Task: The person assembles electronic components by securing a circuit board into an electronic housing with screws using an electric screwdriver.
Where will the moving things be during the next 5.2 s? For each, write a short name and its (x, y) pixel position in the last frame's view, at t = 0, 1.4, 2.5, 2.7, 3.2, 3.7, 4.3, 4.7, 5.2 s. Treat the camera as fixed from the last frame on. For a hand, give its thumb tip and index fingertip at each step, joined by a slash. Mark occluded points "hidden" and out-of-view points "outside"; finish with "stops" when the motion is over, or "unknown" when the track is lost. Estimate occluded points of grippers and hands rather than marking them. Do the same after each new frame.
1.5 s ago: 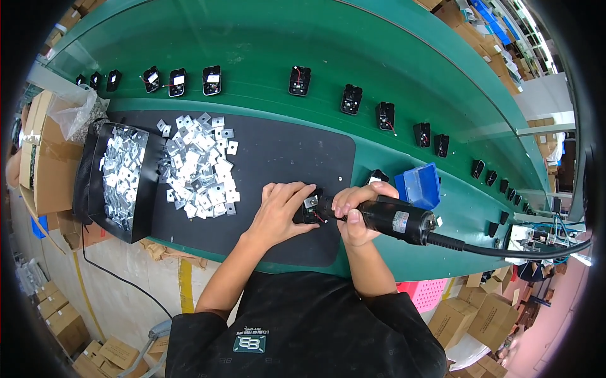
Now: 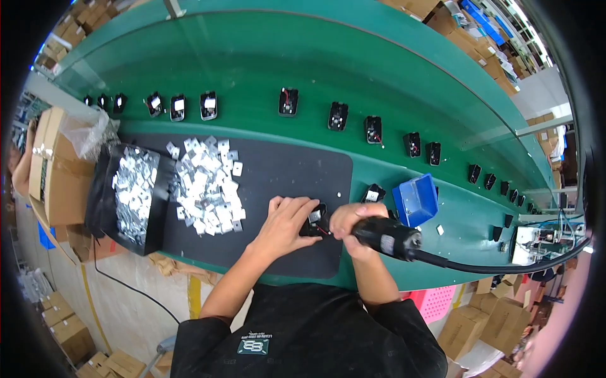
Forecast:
black electric screwdriver: (379, 235) (406, 220) (449, 178) (441, 173) (465, 209) (469, 220) (474, 235) (471, 242) (464, 257)
black electronic housing: (315, 220) (245, 111) stops
black electronic housing: (288, 101) (296, 176) (309, 201) (311, 202) stops
small square metal plate: hidden hidden hidden hidden hidden hidden (307, 204) (314, 197) (323, 199)
left hand: (313, 237)/(315, 202) (278, 180)/(276, 168) (293, 215)/(296, 207) (296, 219)/(301, 208) (220, 212)/(218, 204) (238, 217)/(233, 203) (300, 207)/(297, 201) (310, 198)/(303, 189) (341, 235)/(343, 220)
right hand: (346, 244)/(363, 213) (386, 229)/(398, 212) (434, 176)/(451, 162) (424, 169)/(439, 161) (457, 193)/(474, 184) (465, 209)/(482, 196) (471, 228)/(489, 211) (470, 237)/(489, 217) (462, 268)/(486, 228)

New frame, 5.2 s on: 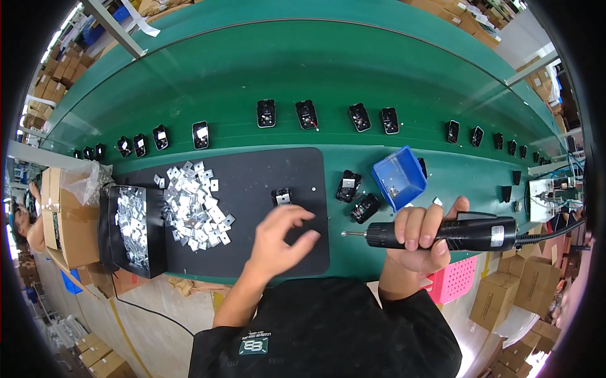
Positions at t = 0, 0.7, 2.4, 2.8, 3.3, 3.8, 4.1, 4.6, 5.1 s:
black electric screwdriver: (441, 234) (430, 248) (332, 192) (338, 191) (463, 206) (451, 181) (442, 173) (468, 190) (469, 196)
black electronic housing: (282, 198) (282, 198) (280, 205) (277, 202) (216, 127) stops
black electronic housing: (266, 113) (266, 113) (266, 113) (266, 113) (266, 113) (282, 205) (292, 216) stops
small square metal plate: (282, 198) (282, 198) (282, 201) (280, 198) (244, 159) (214, 125) stops
left hand: (309, 231)/(306, 215) (335, 248)/(334, 240) (295, 221)/(283, 186) (290, 217)/(280, 181) (239, 143)/(227, 97) (277, 221)/(276, 183) (278, 244)/(269, 199) (223, 249)/(216, 239) (223, 233)/(219, 225)
right hand: (441, 248)/(465, 193) (429, 266)/(456, 207) (292, 193)/(309, 173) (296, 201)/(318, 160) (451, 192)/(474, 177) (435, 169)/(455, 157) (425, 162)/(446, 152) (462, 178)/(482, 164) (463, 182)/(482, 169)

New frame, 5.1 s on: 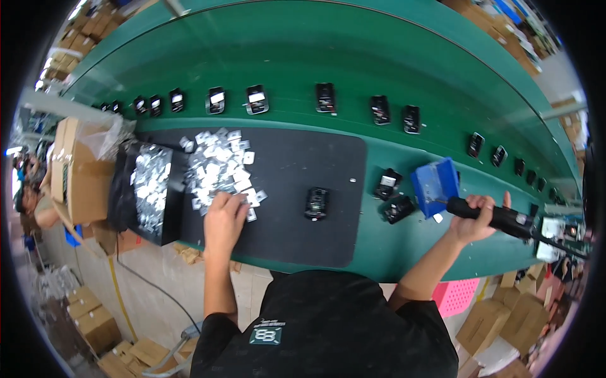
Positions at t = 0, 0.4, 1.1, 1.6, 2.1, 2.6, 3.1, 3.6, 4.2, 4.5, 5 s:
black electric screwdriver: (490, 216) (490, 219) (491, 230) (472, 251) (463, 250) (460, 250) (443, 234) (405, 213) (401, 209) (396, 209) (484, 233)
black electronic housing: (316, 203) (316, 203) (316, 203) (316, 203) (316, 203) (316, 203) (316, 203) (331, 205) (334, 207) (337, 204) (290, 108)
small square metal plate: hidden (275, 202) (321, 194) (329, 199) (329, 199) (329, 199) (329, 199) (332, 202) (334, 203) (336, 201) (287, 104)
left hand: (245, 208)/(242, 199) (275, 208)/(270, 203) (319, 202)/(319, 186) (365, 243)/(368, 219) (368, 241)/(363, 235) (366, 242)/(358, 237) (327, 235)/(324, 186) (331, 220)/(328, 184) (333, 221)/(331, 185) (333, 218)/(332, 183) (280, 128)/(271, 93)
right hand: (488, 202)/(507, 194) (488, 205)/(506, 197) (492, 219)/(508, 207) (477, 262)/(500, 218) (464, 264)/(486, 218) (457, 264)/(479, 217) (423, 238)/(446, 199) (368, 207)/(395, 181) (363, 204)/(386, 184) (355, 206)/(375, 189) (474, 232)/(500, 206)

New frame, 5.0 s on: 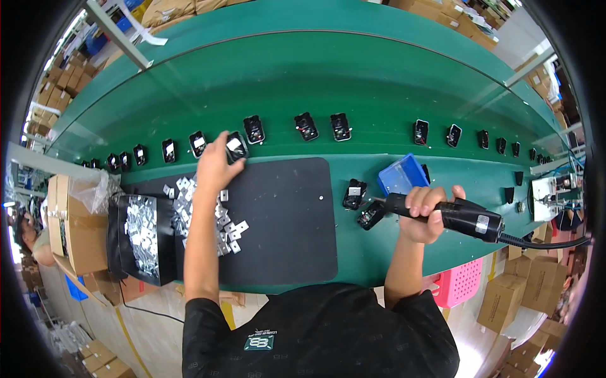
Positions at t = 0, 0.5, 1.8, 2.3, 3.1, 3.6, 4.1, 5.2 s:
black electric screwdriver: (447, 215) (454, 197) (467, 211) (466, 217) (460, 225) (437, 242) (429, 240) (360, 197)
black electronic housing: (236, 146) (209, 142) stops
black electronic housing: (254, 129) (265, 132) (289, 208) (289, 208) (289, 208) (289, 208) (289, 208) (297, 213)
small square metal plate: (233, 144) (210, 140) stops
small square metal plate: hidden hidden (261, 220) (289, 210) (292, 204) (292, 204) (292, 204) (297, 210)
left hand: (242, 164)/(228, 134) (258, 151)/(253, 119) (263, 229)/(258, 217) (285, 215)/(282, 211) (290, 217)/(286, 200) (340, 242)/(342, 231) (337, 241)/(335, 232) (306, 228)/(296, 195)
right hand: (435, 216)/(458, 183) (441, 185)/(459, 175) (462, 202)/(481, 187) (460, 209)/(479, 193) (459, 228)/(479, 196) (439, 261)/(458, 218) (423, 258)/(441, 212) (323, 199)/(342, 172)

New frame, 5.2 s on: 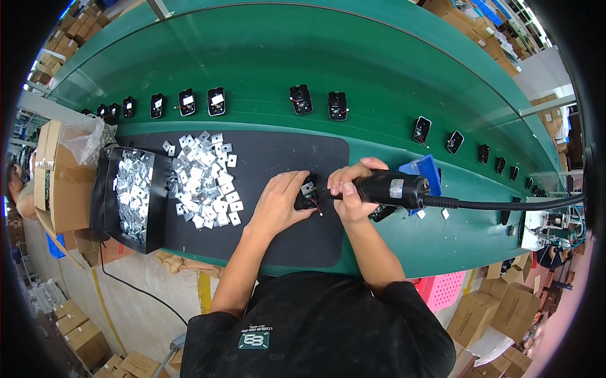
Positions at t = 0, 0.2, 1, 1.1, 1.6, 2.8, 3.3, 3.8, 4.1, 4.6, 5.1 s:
black electric screwdriver: (381, 189) (379, 186) (404, 172) (448, 194) (462, 201) (474, 216) (471, 225) (473, 226) (472, 228) (471, 230) (470, 233)
black electronic housing: (307, 193) (308, 193) (307, 184) (287, 154) hidden (255, 103) stops
small square metal plate: (307, 189) (308, 188) (307, 180) (288, 150) hidden (254, 101) stops
small square metal plate: hidden hidden hidden hidden hidden (237, 219) (261, 230) (269, 225) (270, 230) (308, 204) (312, 195)
left hand: (310, 209)/(307, 173) (311, 208)/(308, 174) (302, 192)/(302, 159) (285, 167)/(282, 133) (279, 120)/(275, 73) (231, 227)/(234, 215) (256, 236)/(255, 228) (272, 238)/(265, 233) (269, 235)/(262, 228) (304, 210)/(302, 202) (307, 197)/(307, 181)
right hand: (343, 184)/(367, 160) (342, 183)/(365, 158) (368, 174)/(398, 132) (423, 186)/(453, 149) (452, 187)/(472, 181) (472, 205)/(490, 191) (468, 216)/(487, 202) (469, 216)/(488, 203) (470, 218)/(490, 206) (467, 222)/(488, 209) (466, 229)/(489, 208)

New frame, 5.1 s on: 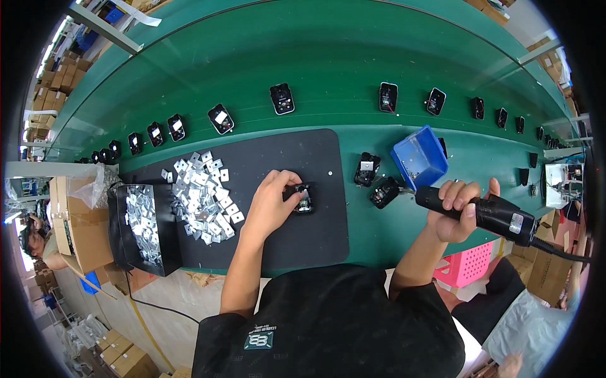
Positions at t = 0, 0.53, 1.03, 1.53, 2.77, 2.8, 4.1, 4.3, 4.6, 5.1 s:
black electric screwdriver: (476, 211) (440, 233) (435, 238) (430, 245) (398, 221) (393, 217) (368, 194) (461, 208) (469, 172) (465, 176)
black electronic housing: (302, 198) (302, 198) (302, 198) (302, 198) (302, 198) (302, 198) (314, 194) (310, 158) (310, 106) (305, 106)
black electronic housing: (281, 98) (281, 98) (281, 98) (281, 98) (281, 98) (281, 98) (281, 98) (281, 98) (281, 98) (249, 103)
small square metal plate: (303, 193) (299, 196) (299, 196) (299, 196) (299, 196) (299, 196) (310, 189) (307, 154) (311, 102) (305, 103)
left hand: (300, 196)/(295, 180) (346, 232)/(344, 209) (343, 233)/(340, 220) (340, 236)/(338, 222) (312, 232)/(291, 177) (309, 229)/(293, 176) (316, 209)/(309, 174) (312, 173)/(307, 135) (311, 123)/(311, 87) (249, 122)/(241, 84)
right hand: (470, 208)/(497, 177) (442, 252)/(469, 191) (432, 259)/(460, 200) (435, 268)/(465, 214) (374, 232)/(400, 188) (361, 223)/(388, 184) (331, 207)/(350, 170) (432, 203)/(463, 166) (451, 158)/(471, 146) (447, 160)/(469, 151)

